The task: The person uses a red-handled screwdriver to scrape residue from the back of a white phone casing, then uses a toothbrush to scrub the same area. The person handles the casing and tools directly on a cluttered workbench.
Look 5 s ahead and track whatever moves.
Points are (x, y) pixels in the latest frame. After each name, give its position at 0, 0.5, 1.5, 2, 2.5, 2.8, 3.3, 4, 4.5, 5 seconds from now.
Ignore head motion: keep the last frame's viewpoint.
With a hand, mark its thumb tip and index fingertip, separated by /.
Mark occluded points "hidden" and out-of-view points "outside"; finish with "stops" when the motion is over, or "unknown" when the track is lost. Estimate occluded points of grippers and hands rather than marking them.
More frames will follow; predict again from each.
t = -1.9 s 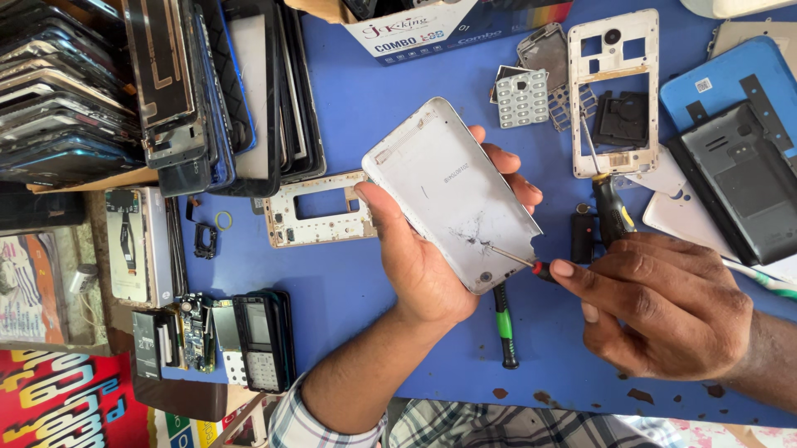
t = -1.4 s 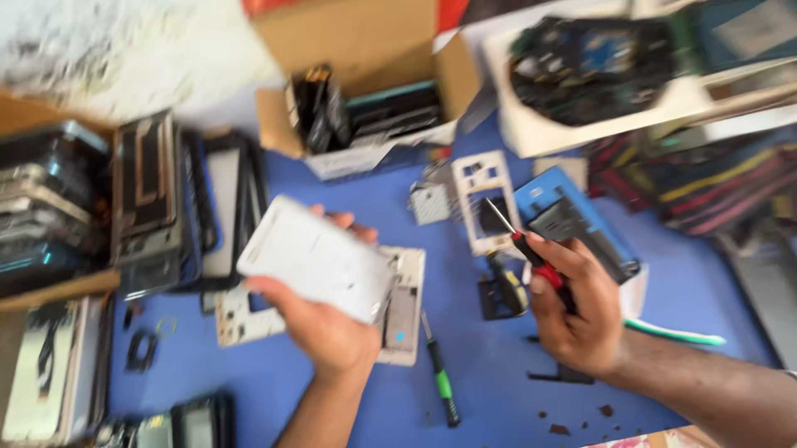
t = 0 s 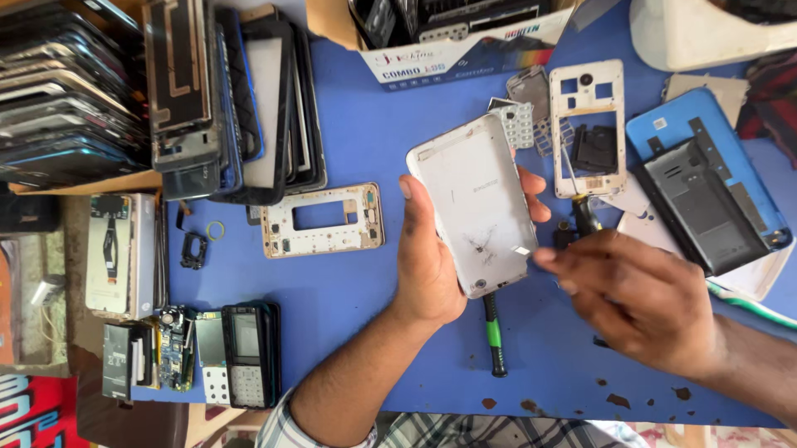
white phone back casing: (473, 203) (486, 205) (497, 204) (493, 208) (498, 207) (496, 208) (495, 208) (500, 205) stops
red-handled screwdriver: (560, 261) (539, 269) (541, 274) stops
left hand: (394, 187)/(507, 167) (412, 195)/(523, 176) (424, 199)/(542, 180) (412, 202)/(535, 191) (419, 202)/(539, 191) (417, 201)/(538, 188) (422, 197)/(538, 183) (432, 194)/(540, 184) (425, 193)/(540, 185) (439, 196)/(544, 184)
right hand: (573, 280)/(555, 257) (557, 290)/(534, 269) (562, 312)/(536, 272) (556, 309)/(533, 269) (556, 307)/(534, 270) (560, 303)/(537, 276) (562, 295)/(535, 268) (558, 308)/(533, 265) (566, 303)/(540, 267) (558, 304)/(535, 265)

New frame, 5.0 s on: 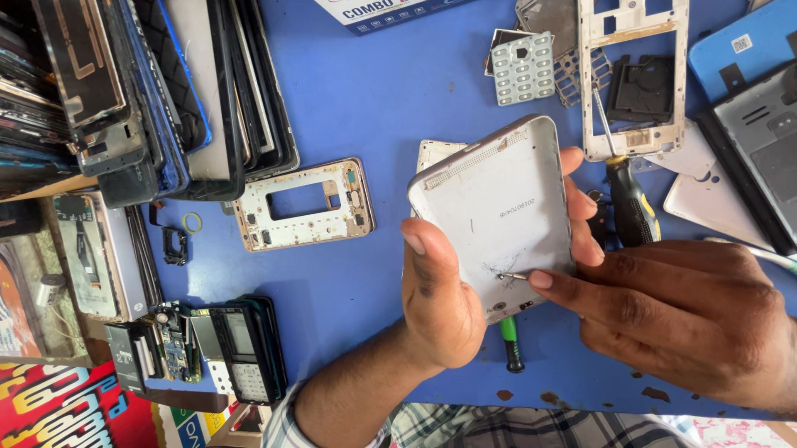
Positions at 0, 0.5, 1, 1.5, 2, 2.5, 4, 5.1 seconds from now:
left hand: (396, 240)/(558, 166) (385, 220)/(553, 163) (377, 224)/(542, 161) (379, 226)/(542, 165) (379, 227)/(544, 168) (388, 229)/(548, 168) (407, 226)/(557, 173) (398, 232)/(550, 172)

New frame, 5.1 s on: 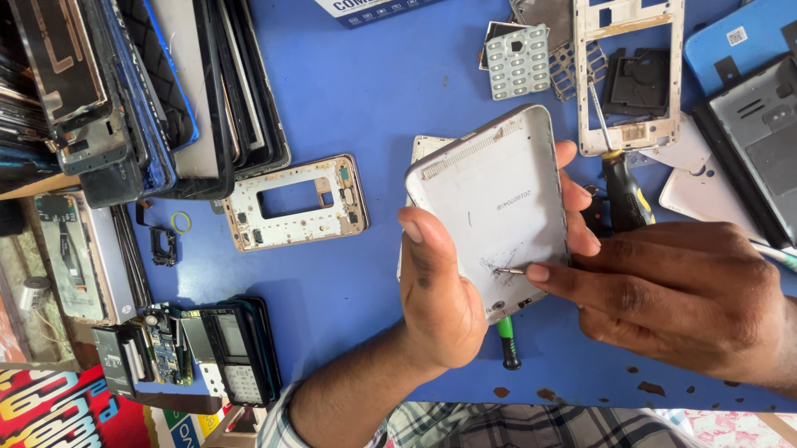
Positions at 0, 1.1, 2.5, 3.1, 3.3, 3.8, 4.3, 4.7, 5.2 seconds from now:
white phone back casing: (491, 210) (496, 213) (483, 245) (439, 301) (452, 306) (439, 344) (436, 336) (438, 323) (432, 350)
red-handled screwdriver: (554, 274) (555, 276) outside outside outside outside outside outside outside
left hand: (396, 225)/(549, 163) (405, 235)/(554, 164) (388, 249)/(526, 171) (273, 371)/(494, 193) (278, 376)/(513, 190) (257, 432)/(518, 217) (242, 413)/(513, 218) (238, 399)/(508, 194) (236, 431)/(520, 242)
right hand: (578, 294)/(544, 269) (576, 295)/(546, 273) outside outside outside outside outside outside outside

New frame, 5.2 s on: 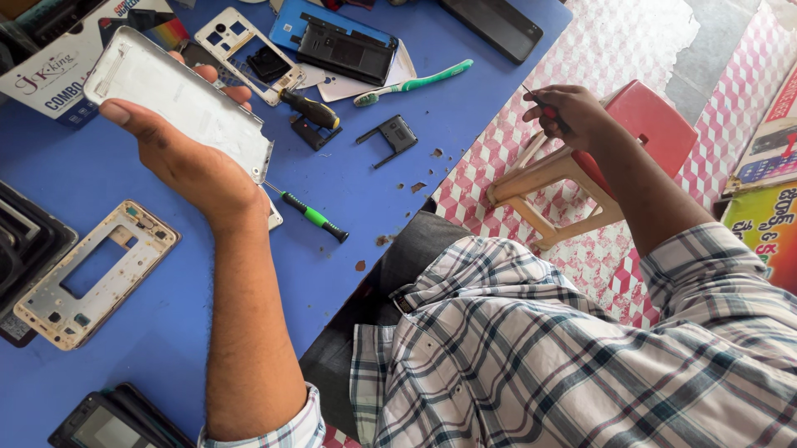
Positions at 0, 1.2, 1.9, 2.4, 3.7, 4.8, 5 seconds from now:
white phone back casing: (178, 105) (180, 106) (175, 109) (177, 116) (176, 114) (174, 124) (172, 123)
red-handled screwdriver: (548, 112) (551, 92) (560, 96) (562, 130) (530, 132) (520, 132) (516, 144)
left hand: (96, 113)/(173, 61) (103, 116)/(177, 69) (93, 115)/(165, 68) (99, 127)/(165, 74) (95, 117)/(152, 72) (86, 122)/(159, 82) (86, 124)/(158, 84)
right hand: (542, 94)/(528, 98) (543, 94)/(541, 86) (551, 100)/(548, 97) (555, 104)/(537, 117) (528, 120)/(519, 128) (524, 122)/(510, 128) (515, 140)/(503, 135)

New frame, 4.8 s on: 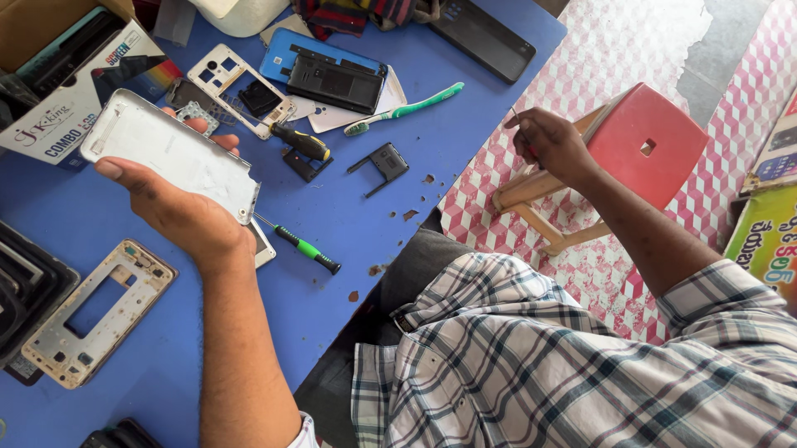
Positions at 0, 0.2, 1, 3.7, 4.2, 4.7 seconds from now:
white phone back casing: (172, 156) (171, 154) (177, 177) (303, 249) (265, 261) (238, 282)
red-handled screwdriver: (524, 134) (521, 146) hidden hidden (353, 193) (356, 227)
left hand: (87, 166)/(157, 113) (87, 167)/(156, 115) (89, 202)/(157, 133) (304, 276)/(270, 252) (216, 280)/(228, 260) (198, 305)/(200, 287)
right hand: (528, 124)/(514, 130) (519, 142)/(508, 137) (529, 129)/(521, 123) (258, 266)/(247, 251) (321, 205)/(311, 196) (352, 225)/(315, 234)

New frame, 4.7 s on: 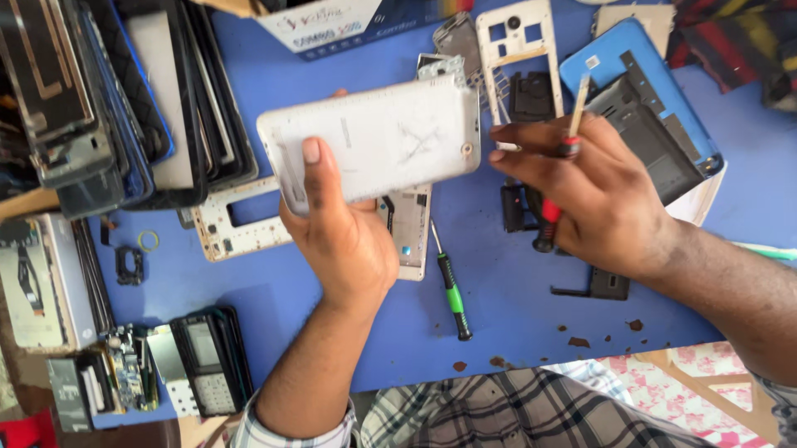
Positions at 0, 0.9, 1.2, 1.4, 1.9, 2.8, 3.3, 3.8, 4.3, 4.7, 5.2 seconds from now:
white phone back casing: (371, 143) (375, 138) (374, 157) (381, 173) (362, 156) (355, 125) (406, 142) (485, 184) (430, 176) (406, 149) (414, 136)
red-handled screwdriver: (560, 174) (480, 206) stops
green and white toothbrush: (766, 253) (766, 253) (766, 253) (766, 253) (766, 253) (766, 253) (766, 253) (662, 227) outside (780, 267) (511, 136)
left hand: (310, 150)/(323, 108) (312, 148)/(332, 128) (295, 171)/(309, 155) (298, 182)/(309, 168) (283, 174)/(294, 155) (318, 147)/(329, 128) (364, 147)/(374, 124) (446, 159)/(465, 159) (380, 156)/(402, 151) (344, 137)/(373, 118) (367, 160)/(384, 95)
right hand: (559, 168)/(508, 154) (501, 193)/(477, 185) (496, 197)/(475, 195) (516, 187)/(486, 180) (537, 174)/(519, 160) (647, 157)/(662, 140) (787, 156)/outside (689, 250)/(706, 236) outside (749, 285)/(776, 231) (529, 121)/(546, 107)

